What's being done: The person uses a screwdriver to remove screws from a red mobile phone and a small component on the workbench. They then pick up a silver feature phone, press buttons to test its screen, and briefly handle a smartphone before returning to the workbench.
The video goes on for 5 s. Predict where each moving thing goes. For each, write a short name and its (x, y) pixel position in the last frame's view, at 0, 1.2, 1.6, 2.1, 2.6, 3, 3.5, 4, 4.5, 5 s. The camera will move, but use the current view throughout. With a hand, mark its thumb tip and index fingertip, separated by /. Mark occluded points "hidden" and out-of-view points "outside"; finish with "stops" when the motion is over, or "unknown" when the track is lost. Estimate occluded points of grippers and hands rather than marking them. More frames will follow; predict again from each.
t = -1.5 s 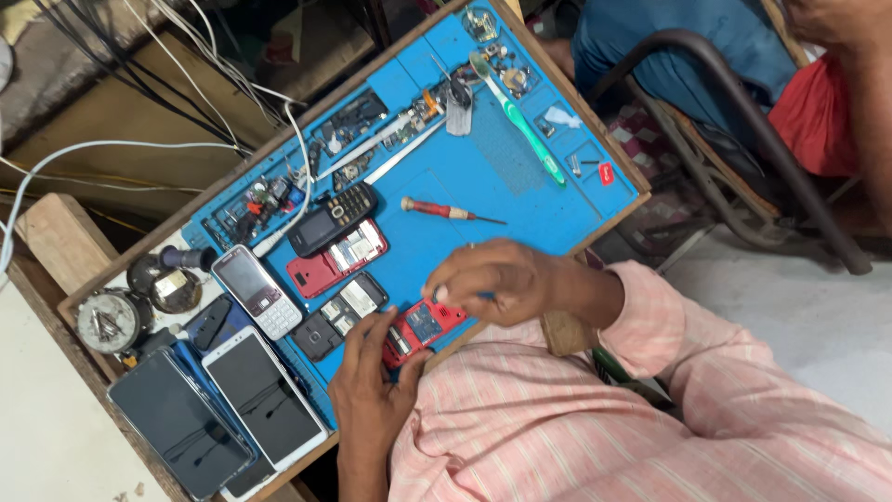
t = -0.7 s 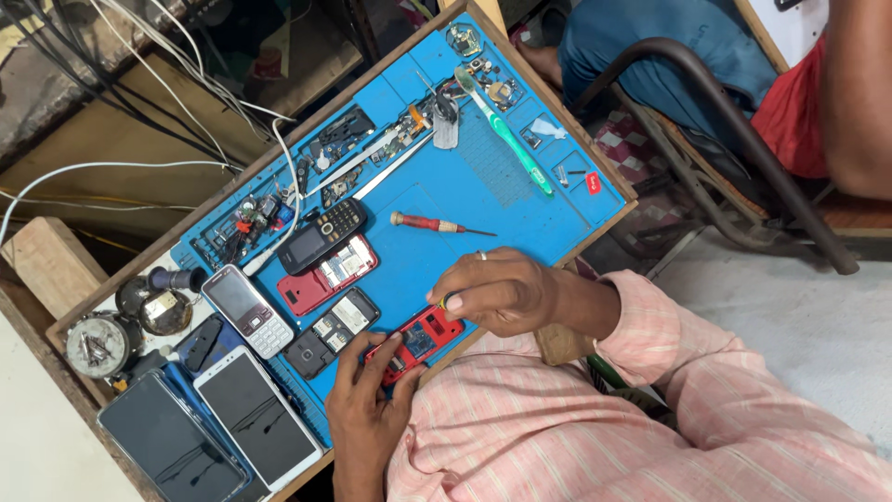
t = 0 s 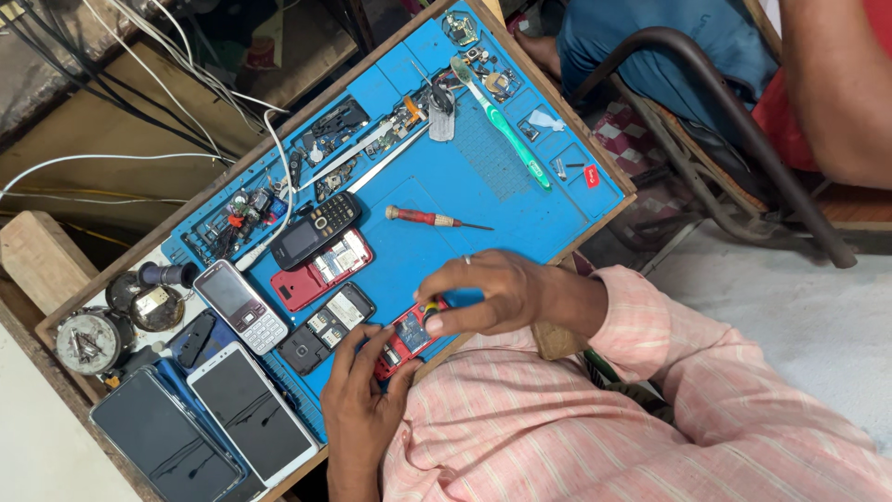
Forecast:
yellow and black screwdriver: (431, 311) hidden hidden hidden (444, 280) (463, 310) (459, 318) (459, 321) (472, 337) (470, 326)
right hand: (442, 321)/(432, 327) (419, 313)/(417, 280) (418, 307)/(423, 286) (440, 298)/(436, 282) (452, 294)/(459, 269) (465, 323)/(472, 297) (466, 329)/(469, 315) (478, 331)/(471, 327) (469, 344)/(474, 345) (472, 338)/(474, 334)

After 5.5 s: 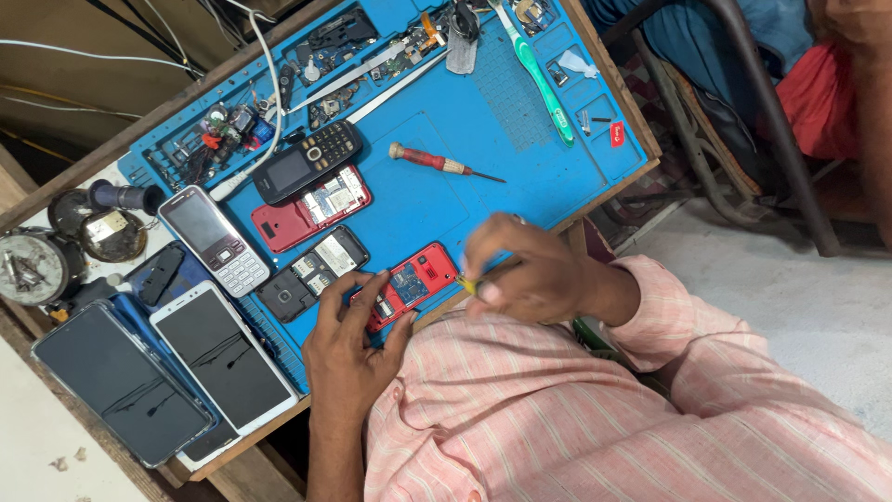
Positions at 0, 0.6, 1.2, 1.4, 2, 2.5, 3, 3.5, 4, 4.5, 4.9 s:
red feature phone with open battery bay: (408, 286) (406, 285) (406, 288) (405, 288) (414, 278) (413, 260) (341, 302) (413, 296) (439, 265) (407, 271) (407, 271)
yellow and black screwdriver: (470, 284) (478, 290) (474, 277) (476, 281) (528, 238) (537, 215) (525, 217) (518, 219) (511, 222) (516, 208) (492, 224)
left hand: (412, 316)/(383, 273) (410, 314)/(381, 273) (412, 314)/(381, 274) (411, 317)/(380, 275) (410, 311)/(384, 279) (416, 290)/(375, 253) (335, 322)/(310, 293) (373, 303)/(377, 278) (402, 304)/(403, 277) (368, 469)/(358, 446) outside/(357, 480)
right hand: (473, 311)/(490, 292) (476, 304)/(491, 300) (470, 282)/(485, 272) (473, 286)/(488, 278) (523, 251)/(561, 223) (524, 234)/(565, 204) (515, 234)/(549, 209) (505, 235)/(542, 210) (502, 238)/(534, 212) (512, 224)/(539, 186) (491, 241)/(506, 209)

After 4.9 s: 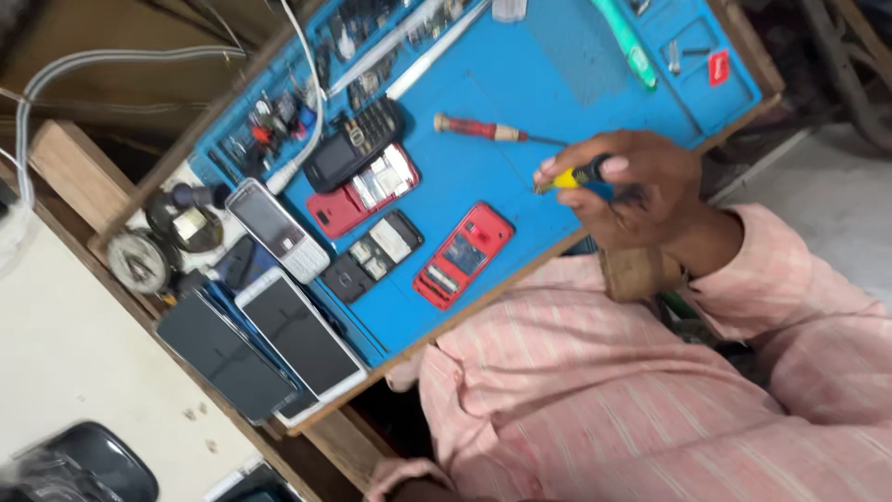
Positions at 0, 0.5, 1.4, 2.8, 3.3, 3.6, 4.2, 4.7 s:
red feature phone with open battery bay: (463, 255) (463, 255) (413, 296) (407, 324) (416, 321) (419, 318) (426, 299) (430, 294)
yellow and black screwdriver: (571, 177) (597, 162) (462, 246) (407, 269) (418, 254) (410, 250) (461, 291) (472, 306)
left hand: (412, 462)/(397, 432) (433, 437)/(409, 400) (452, 293)/(404, 244) (454, 298)/(402, 245) (454, 300)/(413, 250) (455, 302)/(417, 251) (452, 298)/(414, 250) (450, 294)/(413, 250)
right hand: (564, 197)/(599, 160) (591, 175)/(657, 135) (460, 256)/(479, 237) (425, 276)/(410, 266) (428, 264)/(420, 249) (427, 263)/(419, 254) (480, 280)/(473, 286) (490, 298)/(487, 312)

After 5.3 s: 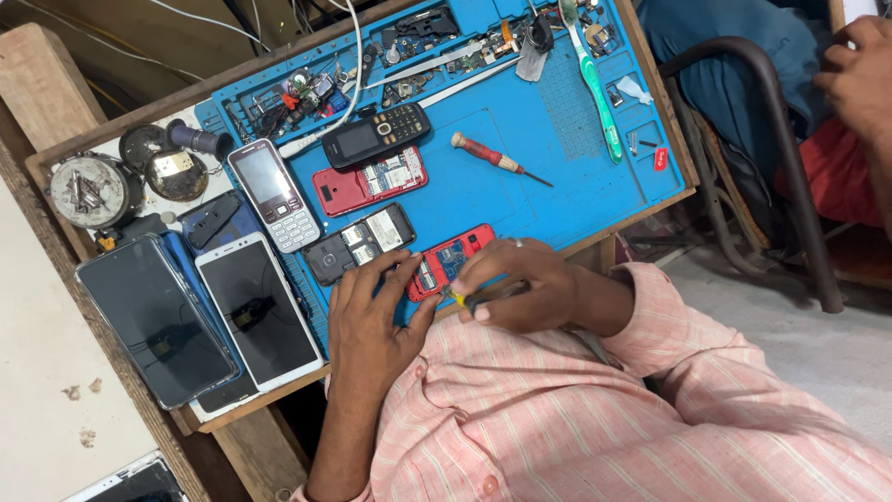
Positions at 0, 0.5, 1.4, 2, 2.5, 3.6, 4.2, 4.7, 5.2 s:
yellow and black screwdriver: (463, 298) (453, 293) (455, 292) (493, 251) (576, 185) (522, 233) (502, 230) (486, 227) (512, 188)
left hand: (438, 302)/(416, 255) (436, 299)/(415, 254) (437, 302)/(416, 259) (437, 305)/(418, 261) (435, 302)/(409, 254) (405, 296)/(392, 247) (413, 296)/(397, 247) stops
right hand: (473, 320)/(472, 313) (464, 316)/(473, 302) (459, 313)/(470, 290) (488, 264)/(520, 233) (570, 201)/(625, 161) (514, 241)/(548, 237) (498, 236)/(515, 228) (486, 238)/(510, 210) (520, 192)/(509, 167)

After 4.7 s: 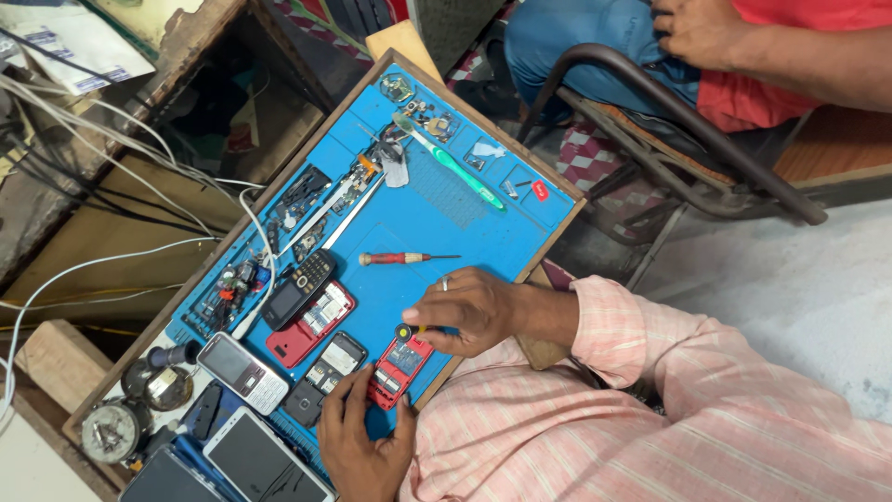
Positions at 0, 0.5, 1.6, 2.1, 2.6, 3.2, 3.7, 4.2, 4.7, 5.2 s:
yellow and black screwdriver: (404, 332) (420, 287) (371, 158) (361, 170) (362, 163) (371, 177) (370, 180) (367, 180) (354, 183) (350, 187)
left hand: (404, 399)/(367, 367) (403, 400)/(367, 367) (398, 391)/(362, 360) (398, 395)/(363, 363) (396, 397)/(360, 367) (397, 394)/(362, 361) (397, 399)/(362, 367) (392, 401)/(360, 367) (192, 434)/(176, 432) (159, 426)/(148, 426)
right hand: (418, 335)/(407, 315) (433, 285)/(407, 274) (381, 173)/(366, 152) (376, 176)/(365, 166) (372, 174)/(364, 159) (367, 191)/(359, 174) (368, 194)/(354, 175) (361, 194)/(351, 177) (349, 197)/(341, 178) (347, 201)/(340, 179)

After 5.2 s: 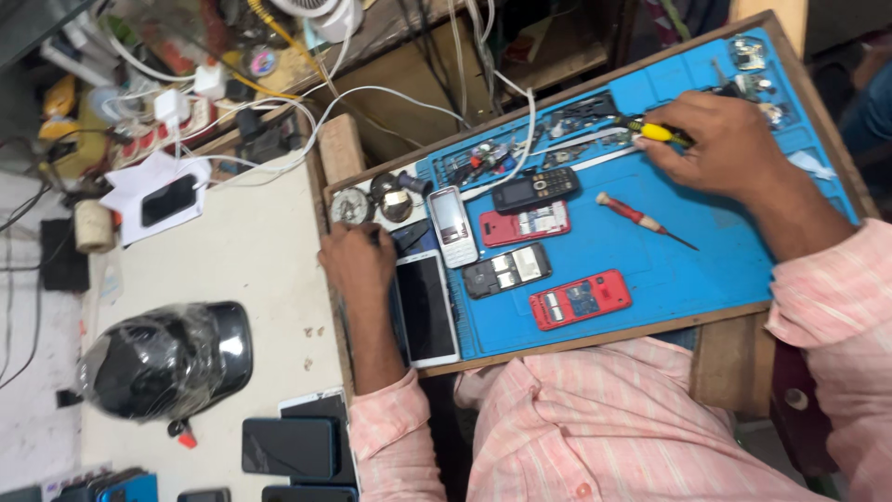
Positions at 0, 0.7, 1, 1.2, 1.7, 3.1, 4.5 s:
red feature phone with open battery bay: (580, 300) (580, 300) (591, 288) (616, 270) (624, 252) (634, 247) (634, 247)
yellow and black screwdriver: (654, 132) (636, 197) (620, 266) (646, 248) (667, 232) (677, 256) (600, 303)
left hand: (381, 232)/(374, 228) (466, 252)/(455, 239) (593, 326)/(594, 311) (589, 312)/(588, 301) (568, 306)/(575, 288) (573, 321)/(574, 308) (581, 315)/(577, 293)
right hand: (642, 143)/(650, 121) (625, 217)/(618, 193) (616, 312)/(598, 262) (636, 294)/(627, 243) (645, 264)/(644, 222) (659, 271)/(660, 248) (581, 316)/(586, 298)

